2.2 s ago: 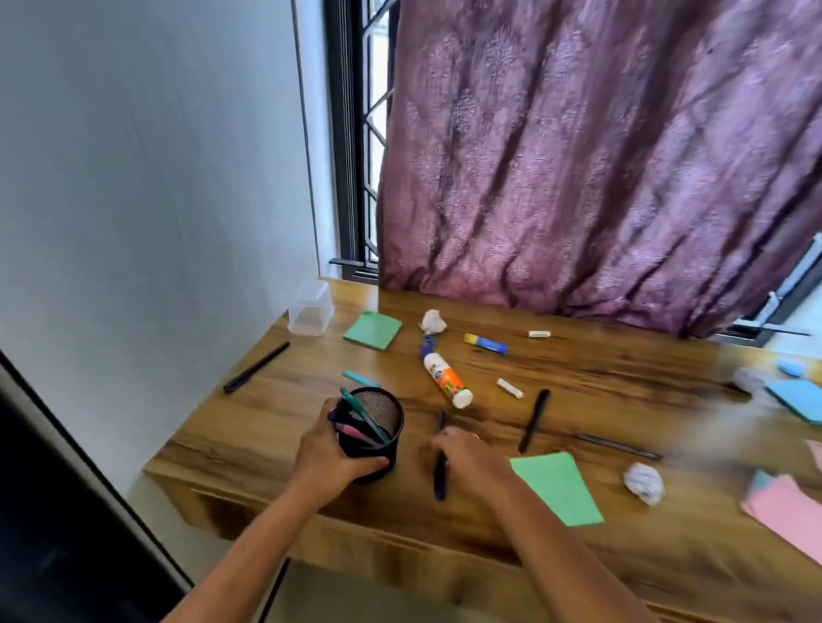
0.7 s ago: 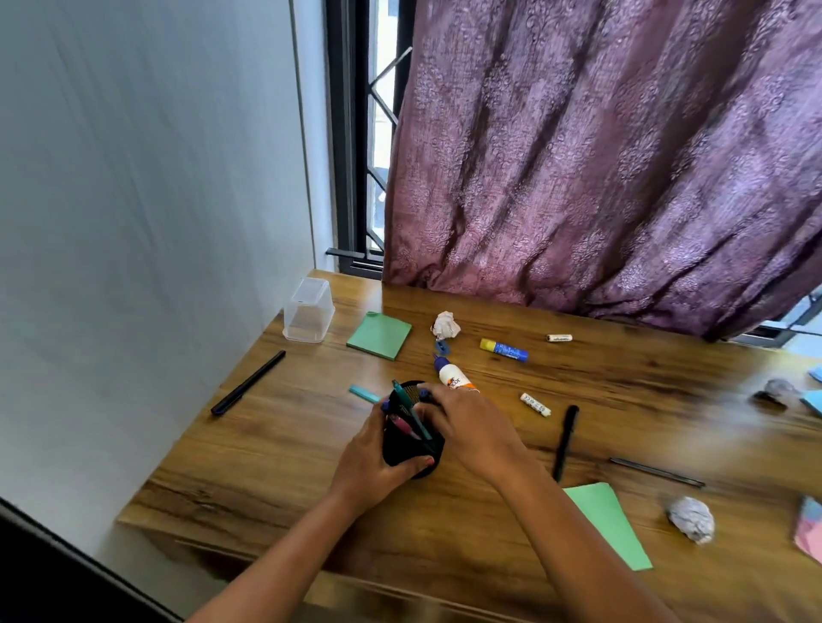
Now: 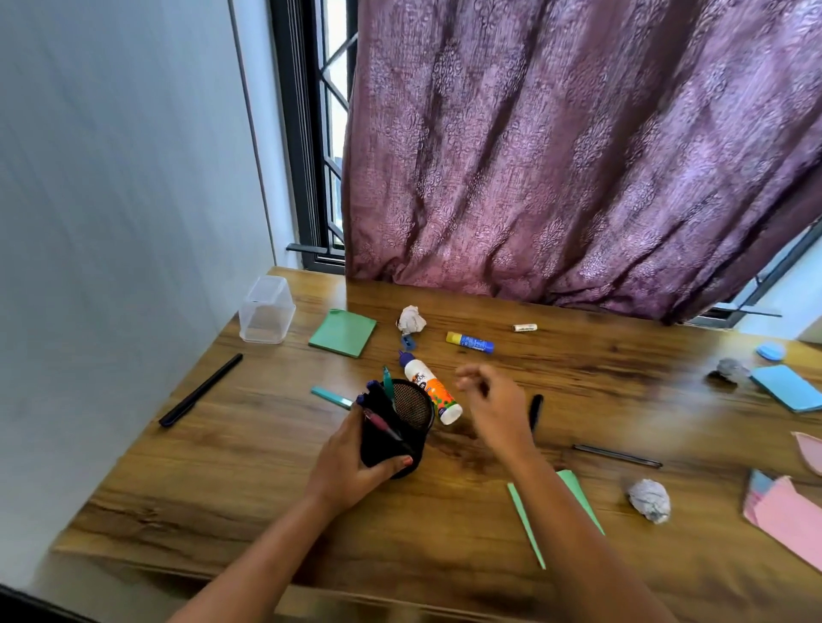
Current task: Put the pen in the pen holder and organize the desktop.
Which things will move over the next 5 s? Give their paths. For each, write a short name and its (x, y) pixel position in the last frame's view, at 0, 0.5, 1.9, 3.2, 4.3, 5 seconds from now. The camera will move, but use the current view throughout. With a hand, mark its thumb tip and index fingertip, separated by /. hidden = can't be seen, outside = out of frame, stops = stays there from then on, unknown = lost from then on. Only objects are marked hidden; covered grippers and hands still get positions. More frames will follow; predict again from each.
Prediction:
black mesh pen holder: (396, 428) (410, 425) (406, 428) (403, 431) (235, 409) (220, 408)
black pen: (534, 414) (526, 422) (410, 401) hidden hidden hidden
slim gray pen: (618, 456) (618, 456) (618, 456) (417, 404) hidden hidden
short teal pen-like item: (333, 398) (333, 398) (333, 398) (333, 398) (295, 342) (232, 384)
left hand: (414, 456)/(384, 399) (427, 454)/(399, 399) (425, 453)/(395, 396) (424, 457)/(393, 402) (260, 428)/(209, 396) (250, 423)/(196, 396)
right hand: (461, 379)/(455, 371) (527, 393)/(531, 376) (437, 384)/(420, 353) (416, 379)/(404, 368) (311, 349)/(304, 342) (259, 339)/(240, 342)

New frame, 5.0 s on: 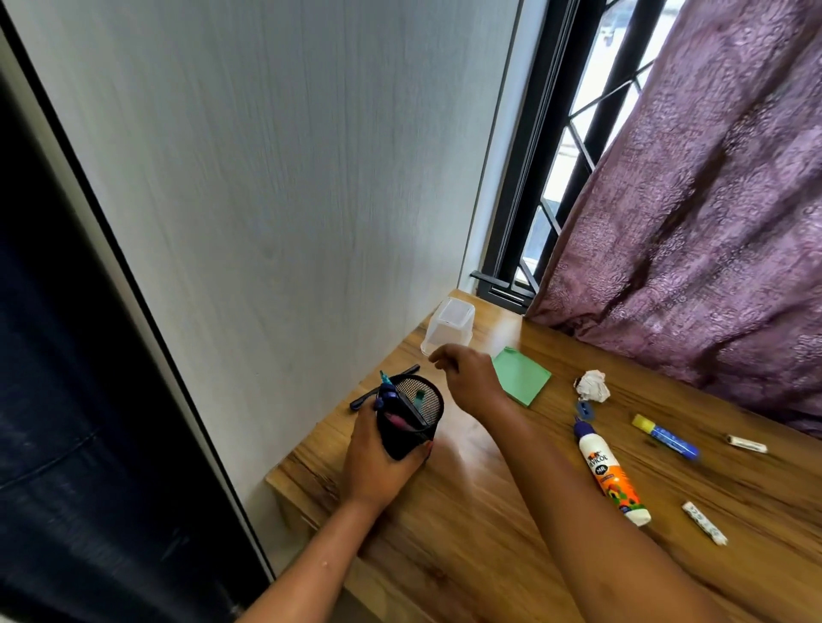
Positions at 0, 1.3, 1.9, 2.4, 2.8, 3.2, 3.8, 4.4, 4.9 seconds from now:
black mesh pen holder: (408, 416) (403, 415) (413, 428) (585, 499) (610, 504) (564, 459) (555, 419) (551, 421) (575, 474)
long black pen: (383, 387) (422, 371) (412, 398) hidden hidden hidden hidden hidden hidden
small blue sharpener: (584, 410) (584, 410) (584, 410) (584, 410) (584, 410) (584, 410) (607, 366) hidden hidden
left hand: (433, 442)/(389, 396) (432, 438)/(392, 392) (447, 454)/(407, 399) (611, 551)/(573, 472) (654, 561)/(589, 478) (598, 500)/(546, 436) (569, 450)/(544, 394) (569, 450)/(548, 394) (595, 525)/(568, 446)
right hand: (452, 363)/(433, 359) (424, 394)/(412, 327) (426, 424)/(398, 389) (648, 446)/(632, 432) (730, 488)/(711, 470) (625, 449)/(590, 409) (623, 373)/(595, 359) (588, 417)/(547, 401) (606, 498)/(624, 430)

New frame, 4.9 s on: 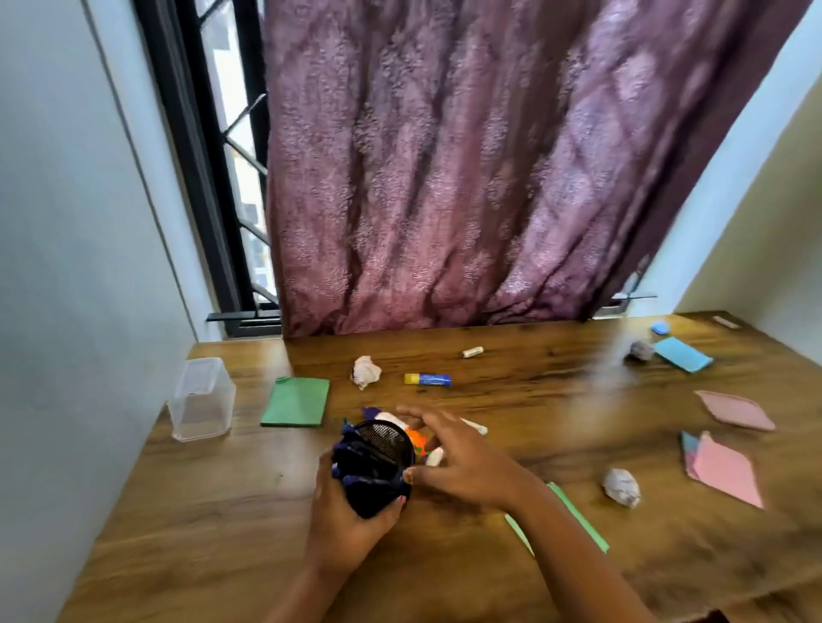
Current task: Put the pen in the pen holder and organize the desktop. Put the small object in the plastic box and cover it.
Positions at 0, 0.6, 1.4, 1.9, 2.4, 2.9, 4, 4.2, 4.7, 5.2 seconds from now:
black mesh pen holder: (375, 468) outside outside outside outside outside hidden hidden hidden hidden
left hand: (405, 501)/(361, 445) outside outside outside outside outside outside outside (197, 580)/(175, 564) (179, 398)/(156, 398)
right hand: (400, 476)/(390, 407) outside outside outside outside outside (610, 554)/(591, 509) (488, 592)/(472, 554) (283, 490)/(277, 471) (219, 385)/(220, 384)

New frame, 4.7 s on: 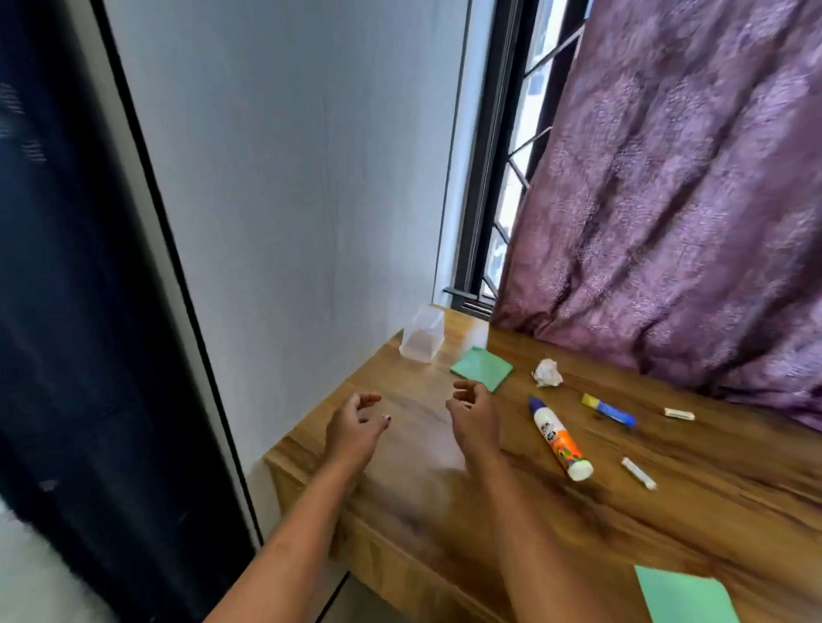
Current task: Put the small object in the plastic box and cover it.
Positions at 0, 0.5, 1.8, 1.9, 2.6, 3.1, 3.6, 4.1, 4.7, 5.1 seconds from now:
clear plastic box: (423, 334) (422, 335) (532, 466) (550, 472) (636, 472) (696, 500) (685, 473) (676, 464) (671, 465) (690, 478)
small white battery: (638, 473) (638, 473) (638, 473) (638, 473) (732, 428) (673, 509) (673, 478) (663, 468) (667, 475) (677, 486)
small white battery: (678, 414) (678, 414) (678, 414) (678, 414) (678, 414) (678, 414) (678, 414) (673, 422) (676, 452) (678, 478)
left hand: (387, 416)/(381, 399) (412, 322)/(400, 319) (517, 486)/(519, 426) (537, 495)/(536, 432) (648, 501)/(627, 441) (705, 527)/(701, 466) (690, 493)/(679, 437) (674, 477)/(672, 427) (672, 482)/(674, 436) (693, 502)/(684, 450)
right hand: (450, 402)/(451, 388) (436, 328)/(436, 330) (559, 474)/(561, 433) (612, 505)/(622, 457) (733, 433)/(734, 424) (689, 499)/(679, 500) (723, 410)/(704, 405) (675, 426)/(665, 418) (686, 458)/(668, 456) (702, 481)/(690, 480)

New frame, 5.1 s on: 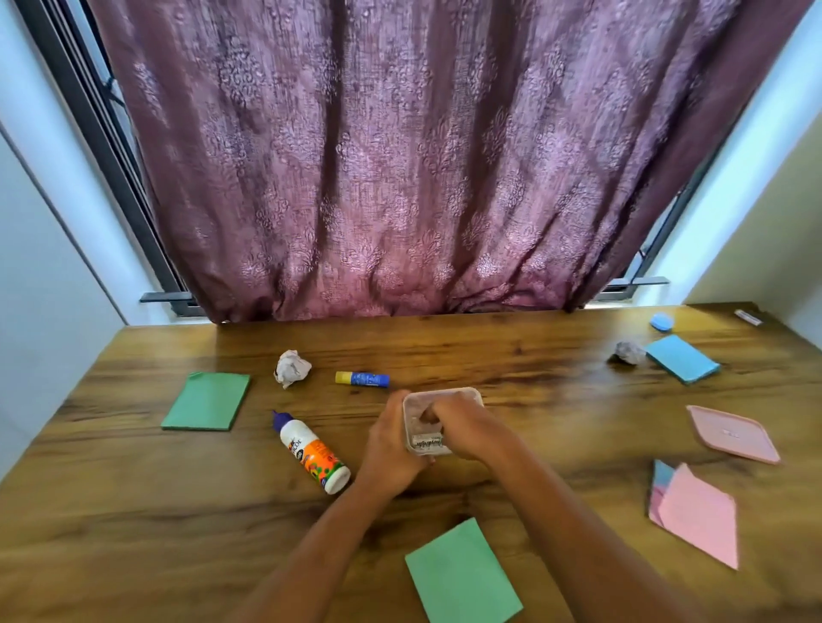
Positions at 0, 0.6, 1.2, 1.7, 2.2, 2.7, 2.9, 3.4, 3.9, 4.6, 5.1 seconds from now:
clear plastic box: (441, 420) (518, 416) (675, 397) (813, 396) (794, 392) (783, 387) (772, 378) (702, 312) (709, 309) (674, 304) (572, 364)
small white battery: (428, 443) (509, 435) (657, 412) (785, 408) (771, 399) (768, 400) hidden hidden hidden hidden hidden
small white battery: outside outside outside outside outside (765, 391) hidden hidden hidden hidden hidden
small white battery: (748, 317) (748, 317) (748, 317) (748, 317) (748, 317) (748, 317) (748, 317) (748, 317) (748, 317) (747, 326) (582, 355)
left hand: (442, 455)/(423, 406) (519, 458)/(498, 394) (666, 432)/(648, 370) (794, 430)/(787, 370) (781, 415)/(771, 371) (781, 412)/(771, 366) (766, 404)/(760, 358) (685, 341)/(678, 298) (693, 333)/(690, 295) (663, 331)/(655, 289) (575, 391)/(569, 347)
right hand: (445, 427)/(438, 426) (558, 398)/(540, 381) (800, 426)/(785, 415) outside outside (796, 394)/(772, 389) (768, 386)/(749, 378) (778, 311)/(770, 303) (727, 330)/(751, 309) (759, 331)/(741, 332) (584, 353)/(575, 346)

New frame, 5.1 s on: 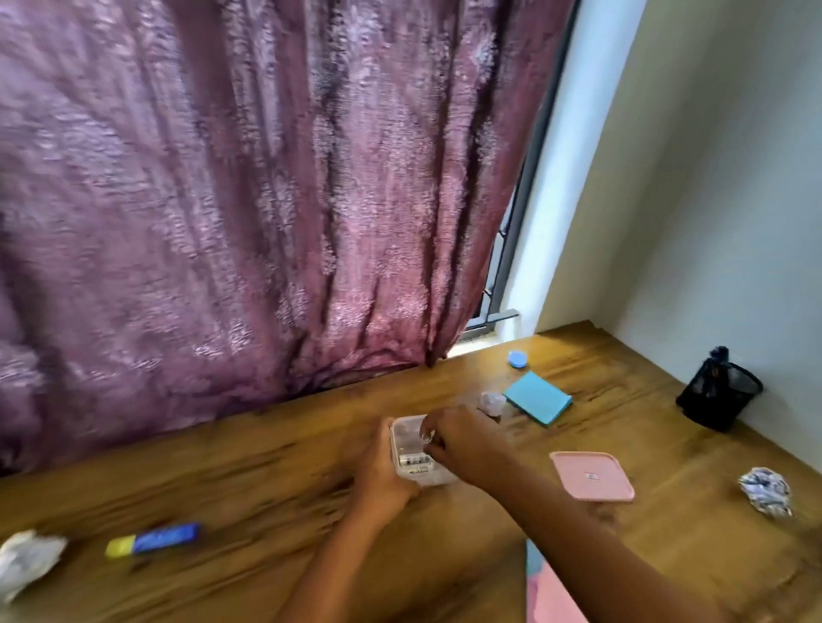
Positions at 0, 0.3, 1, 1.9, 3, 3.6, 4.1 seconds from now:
clear plastic box: (421, 451) (399, 472) (405, 464) (411, 461) (439, 408) (443, 409) (414, 463)
small white battery: (430, 437) hidden hidden (398, 461) (421, 413) (424, 408) hidden
small round blue container: (518, 358) (518, 358) (518, 358) (518, 358) (515, 358) (477, 335) (408, 475)
left hand: (429, 482)/(414, 431) (409, 505)/(394, 448) (417, 501)/(392, 443) (419, 494)/(396, 442) (439, 440)/(421, 393) (441, 429)/(420, 395) (422, 483)/(398, 440)
right hand: (429, 438)/(421, 428) (400, 440)/(392, 438) (420, 463)/(414, 447) (419, 462)/(418, 455) (516, 367)/(519, 343) (468, 342)/(475, 325) (425, 455)/(418, 448)

